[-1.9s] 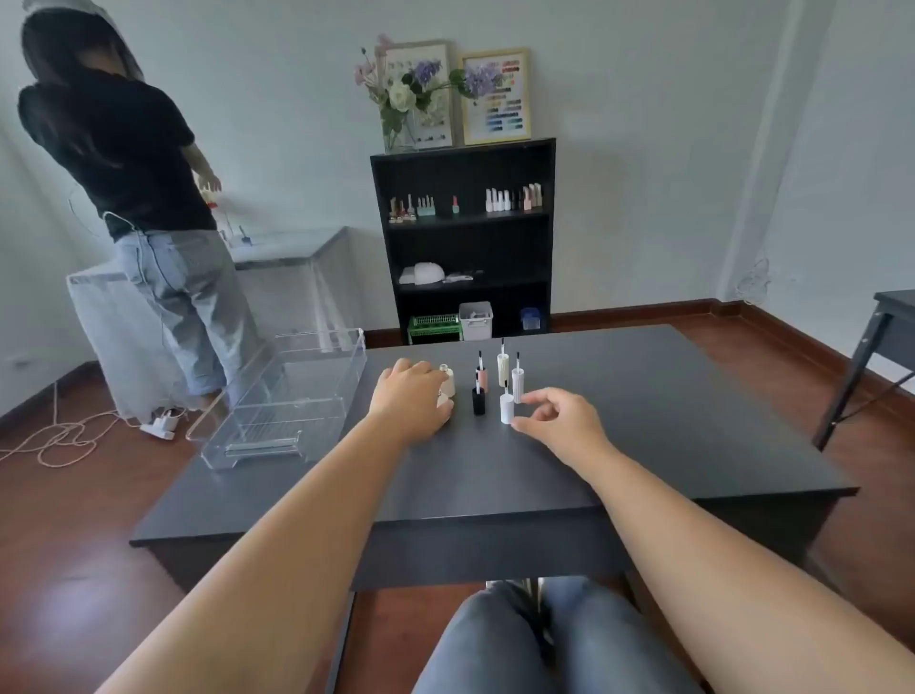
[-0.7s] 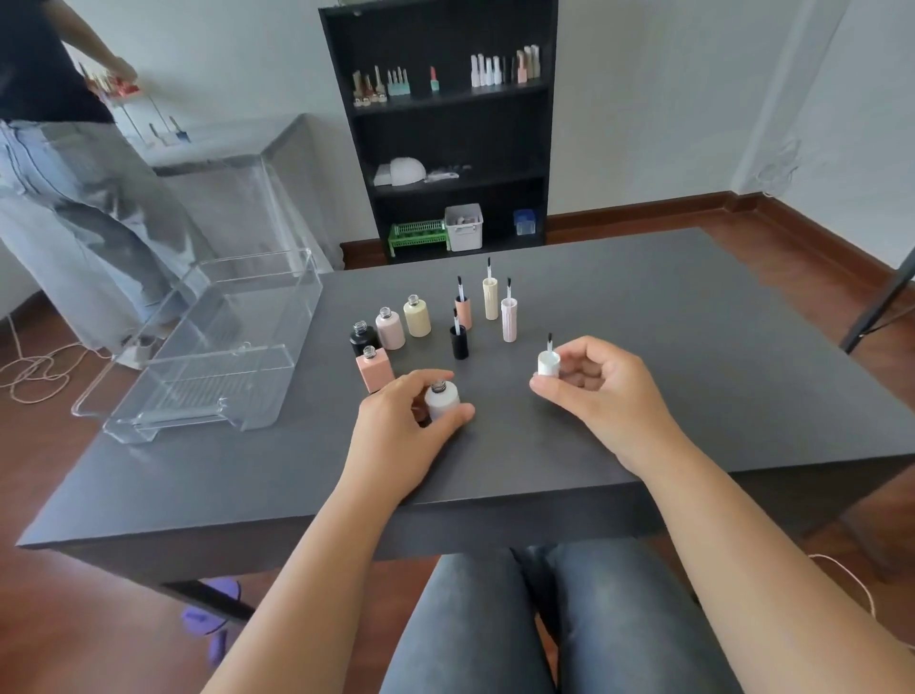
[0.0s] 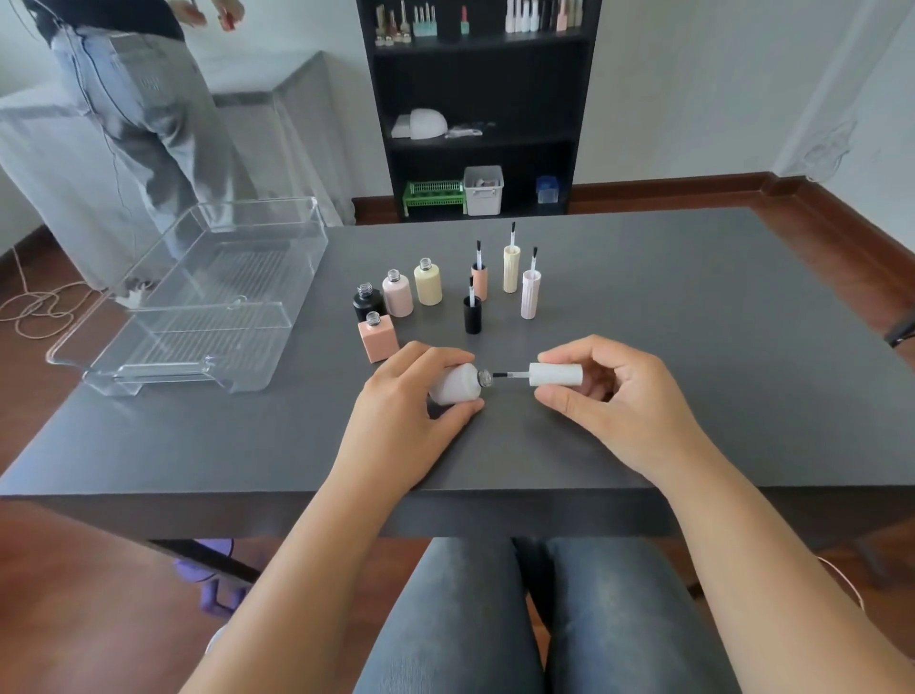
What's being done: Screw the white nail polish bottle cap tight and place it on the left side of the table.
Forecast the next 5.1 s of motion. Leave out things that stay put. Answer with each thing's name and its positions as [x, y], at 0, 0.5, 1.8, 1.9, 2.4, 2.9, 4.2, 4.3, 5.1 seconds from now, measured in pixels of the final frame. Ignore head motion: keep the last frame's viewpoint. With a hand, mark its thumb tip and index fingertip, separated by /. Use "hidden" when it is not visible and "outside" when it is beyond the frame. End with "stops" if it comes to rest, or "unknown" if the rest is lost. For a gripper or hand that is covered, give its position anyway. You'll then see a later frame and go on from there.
white nail polish bottle: [456, 384] [458, 385] [465, 388] [463, 388] [464, 389] [466, 392] [466, 393] [466, 394] [322, 353]
white brush cap: [555, 375] [544, 379] [511, 384] [509, 383] [509, 382] [510, 384] [511, 385] [511, 385] [319, 320]
left hand: [477, 401]/[471, 361] [478, 401]/[474, 361] [481, 402]/[481, 356] [481, 401]/[481, 357] [483, 405]/[482, 358] [483, 404]/[486, 360] [488, 408]/[487, 364] [488, 408]/[487, 365] [351, 352]/[328, 331]
right hand: [539, 392]/[542, 367] [537, 396]/[528, 366] [530, 393]/[519, 379] [528, 384]/[522, 375] [525, 389]/[517, 373] [522, 391]/[509, 371] [503, 380]/[506, 368] [503, 386]/[505, 384] [474, 335]/[484, 297]

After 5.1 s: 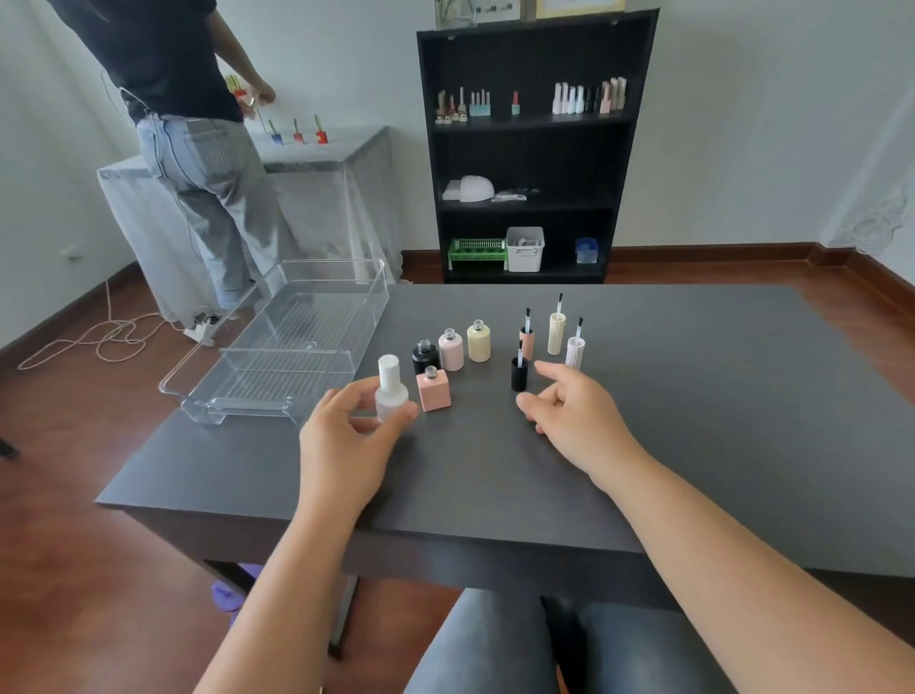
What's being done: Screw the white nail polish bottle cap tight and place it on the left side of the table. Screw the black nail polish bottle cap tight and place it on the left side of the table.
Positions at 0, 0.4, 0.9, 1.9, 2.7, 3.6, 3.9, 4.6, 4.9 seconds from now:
white nail polish bottle: [392, 402] [377, 396] stops
white brush cap: [389, 372] [372, 368] [364, 363] stops
black nail polish bottle: [425, 356] [425, 356] [425, 356] [419, 332] [470, 427] [475, 437] [480, 443] [488, 449] [486, 448]
black brush cap: [519, 376] [519, 369] [513, 378] [522, 377] [558, 423] [550, 433] [540, 439] stops
left hand: [412, 402]/[395, 382] [388, 393]/[372, 382] [385, 347]/[362, 310] [418, 345]/[419, 326] [494, 441]/[480, 394] [492, 454]/[487, 405] [497, 459]/[495, 410] [505, 467]/[503, 419] [503, 463]/[502, 419]
right hand: [521, 393]/[531, 358] [509, 370]/[519, 354] [505, 381]/[512, 371] [506, 384]/[520, 378] [536, 428]/[536, 414] [537, 446]/[526, 418] [545, 451]/[517, 424] [542, 427]/[525, 412] [540, 455]/[524, 420]

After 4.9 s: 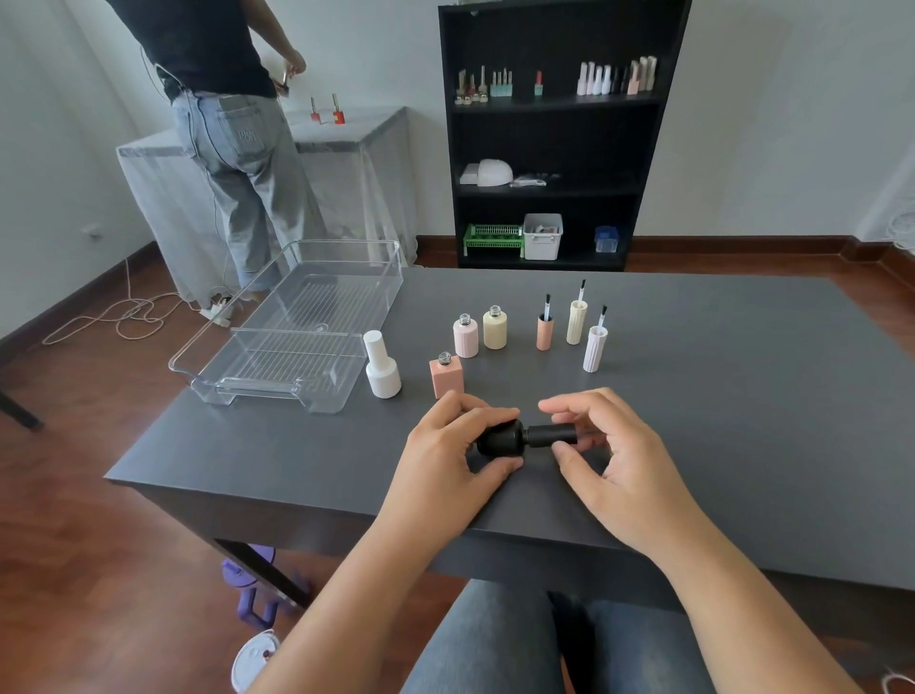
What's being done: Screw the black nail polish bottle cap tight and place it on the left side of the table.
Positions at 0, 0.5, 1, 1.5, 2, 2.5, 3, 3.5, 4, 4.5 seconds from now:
black nail polish bottle: [499, 439] [500, 440] [499, 441] [499, 440] [497, 440] [498, 442] [499, 443] [421, 333] [415, 307] [406, 335]
black brush cap: [550, 435] [550, 439] [547, 437] [544, 436] [545, 436] [540, 440] [546, 440] [426, 297] [419, 273] hidden
left hand: [515, 455]/[516, 409] [516, 458]/[517, 410] [516, 457]/[518, 412] [515, 458]/[516, 410] [516, 457]/[515, 411] [514, 457]/[515, 417] [516, 458]/[514, 418] [443, 343]/[416, 310] [431, 312]/[404, 294] [410, 343]/[395, 318]
right hand: [556, 449]/[540, 411] [542, 459]/[537, 415] [536, 446]/[537, 411] [538, 436]/[534, 410] [534, 444]/[528, 410] [547, 428]/[533, 417] [537, 449]/[531, 433] [532, 411]/[547, 359] [524, 339]/[551, 304] [531, 334]/[527, 330]

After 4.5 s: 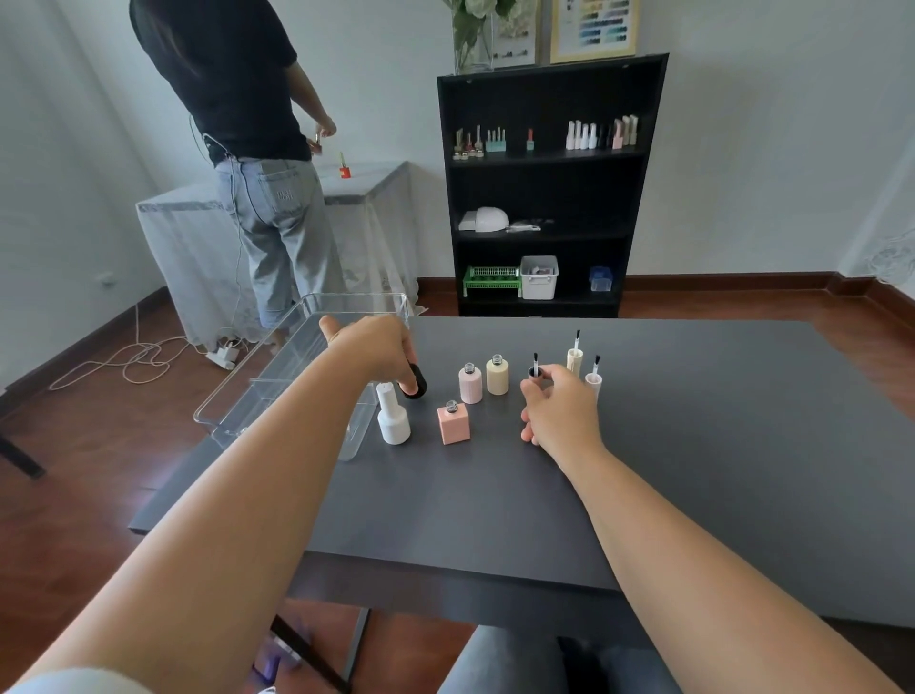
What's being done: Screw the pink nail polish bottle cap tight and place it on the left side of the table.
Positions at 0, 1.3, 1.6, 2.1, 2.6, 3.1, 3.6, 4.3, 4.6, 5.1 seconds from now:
square pink nail polish bottle: [453, 424] [476, 437] [475, 437] [475, 441] [475, 442] [480, 446] [490, 455] [496, 461] [487, 454] [484, 454]
pink brush cap: [536, 382] [550, 445] [562, 449] [549, 450] [550, 453] [548, 454] [527, 457] [533, 464] [527, 454] [525, 452]
left hand: [419, 391]/[404, 367] [476, 448]/[488, 420] [475, 446]/[483, 416] [469, 454]/[482, 422] [470, 454]/[481, 422] [474, 456]/[486, 425] [484, 463]/[497, 435] [501, 469]/[508, 439] [496, 464]/[499, 435] [495, 463]/[497, 434]
right hand: [531, 380]/[527, 377] [540, 441]/[528, 435] [536, 450]/[539, 424] [536, 452]/[527, 429] [535, 454]/[527, 432] [536, 455]/[526, 432] [538, 463]/[520, 443] [543, 438]/[535, 427] [540, 469]/[527, 444] [532, 457]/[536, 426]

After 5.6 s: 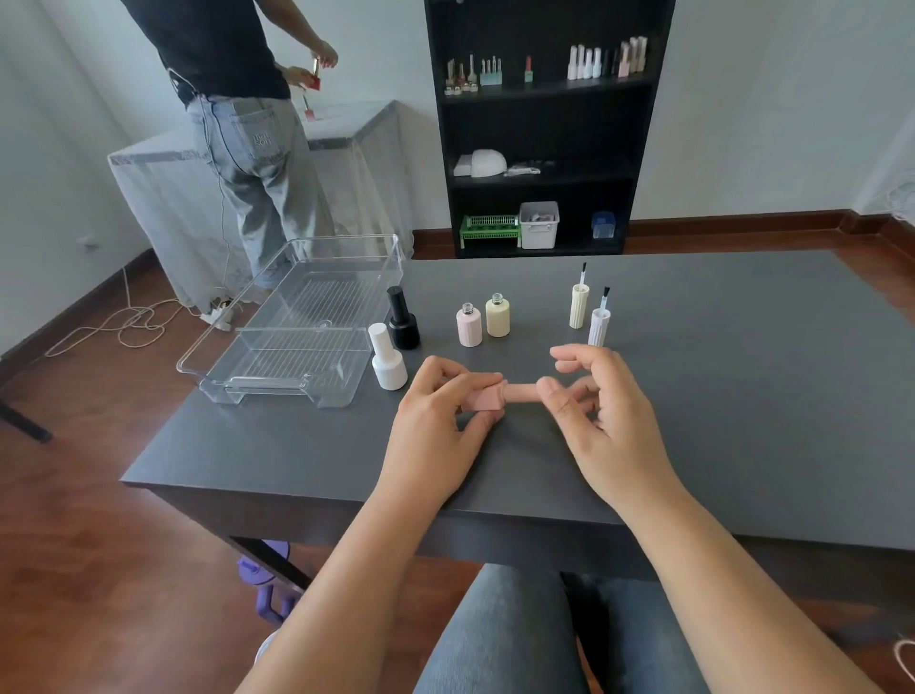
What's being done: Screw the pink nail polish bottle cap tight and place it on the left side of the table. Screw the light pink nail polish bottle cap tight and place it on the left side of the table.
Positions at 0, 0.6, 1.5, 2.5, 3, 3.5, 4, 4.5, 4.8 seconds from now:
square pink nail polish bottle: [486, 396] [487, 398] [476, 386] [412, 365] stops
pink brush cap: [528, 392] [530, 394] [502, 355] [405, 329] stops
light pink nail polish bottle: [469, 328] [469, 328] [469, 328] [469, 328] [470, 322] [503, 339] [500, 350] stops
left hand: [495, 405]/[500, 375] [494, 407]/[501, 377] [488, 394]/[481, 363] [478, 372]/[458, 360] [494, 327]/[467, 315] [522, 348]/[501, 336] [520, 359]/[494, 349] [512, 361]/[499, 346] [517, 361]/[507, 348]
right hand: [544, 382]/[547, 357] [529, 403]/[529, 384] [540, 379]/[542, 394] [608, 359]/[619, 349] [579, 337]/[601, 336] [587, 341]/[601, 332] [587, 340]/[579, 318] [585, 349]/[573, 328] [582, 352]/[568, 329]

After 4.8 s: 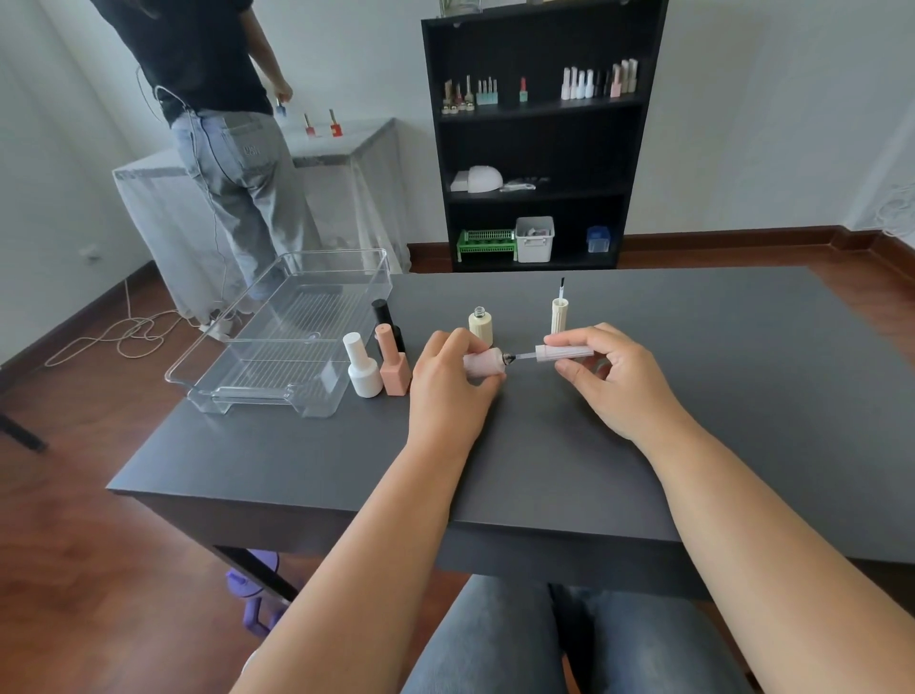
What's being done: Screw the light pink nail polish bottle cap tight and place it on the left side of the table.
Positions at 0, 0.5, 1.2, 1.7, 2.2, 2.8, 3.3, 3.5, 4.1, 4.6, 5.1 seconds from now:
light pink nail polish bottle: [483, 363] [487, 365] [496, 368] [504, 371] [509, 372] [503, 373] [505, 373] [504, 373] [507, 373] [505, 373] [496, 363]
light pink ribbed brush cap: [563, 352] [565, 351] [556, 359] [554, 359] [553, 364] [547, 364] [549, 366] [546, 365] [554, 366] [549, 358] [526, 332]
left hand: [497, 373]/[486, 360] [502, 374]/[489, 360] [507, 378]/[497, 361] [523, 381]/[517, 352] [527, 385]/[520, 357] [520, 385]/[516, 359] [523, 386]/[517, 359] [523, 385]/[518, 360] [522, 385]/[517, 361] [522, 384]/[509, 363] [514, 368]/[494, 357]
right hand: [559, 365]/[544, 342] [561, 366]/[545, 343] [552, 368]/[535, 350] [563, 369]/[538, 354] [565, 338]/[545, 348] [559, 355]/[555, 349] [557, 358]/[553, 357] [557, 350]/[557, 351] [547, 374]/[549, 361] [545, 362]/[538, 350] [547, 346]/[546, 320]

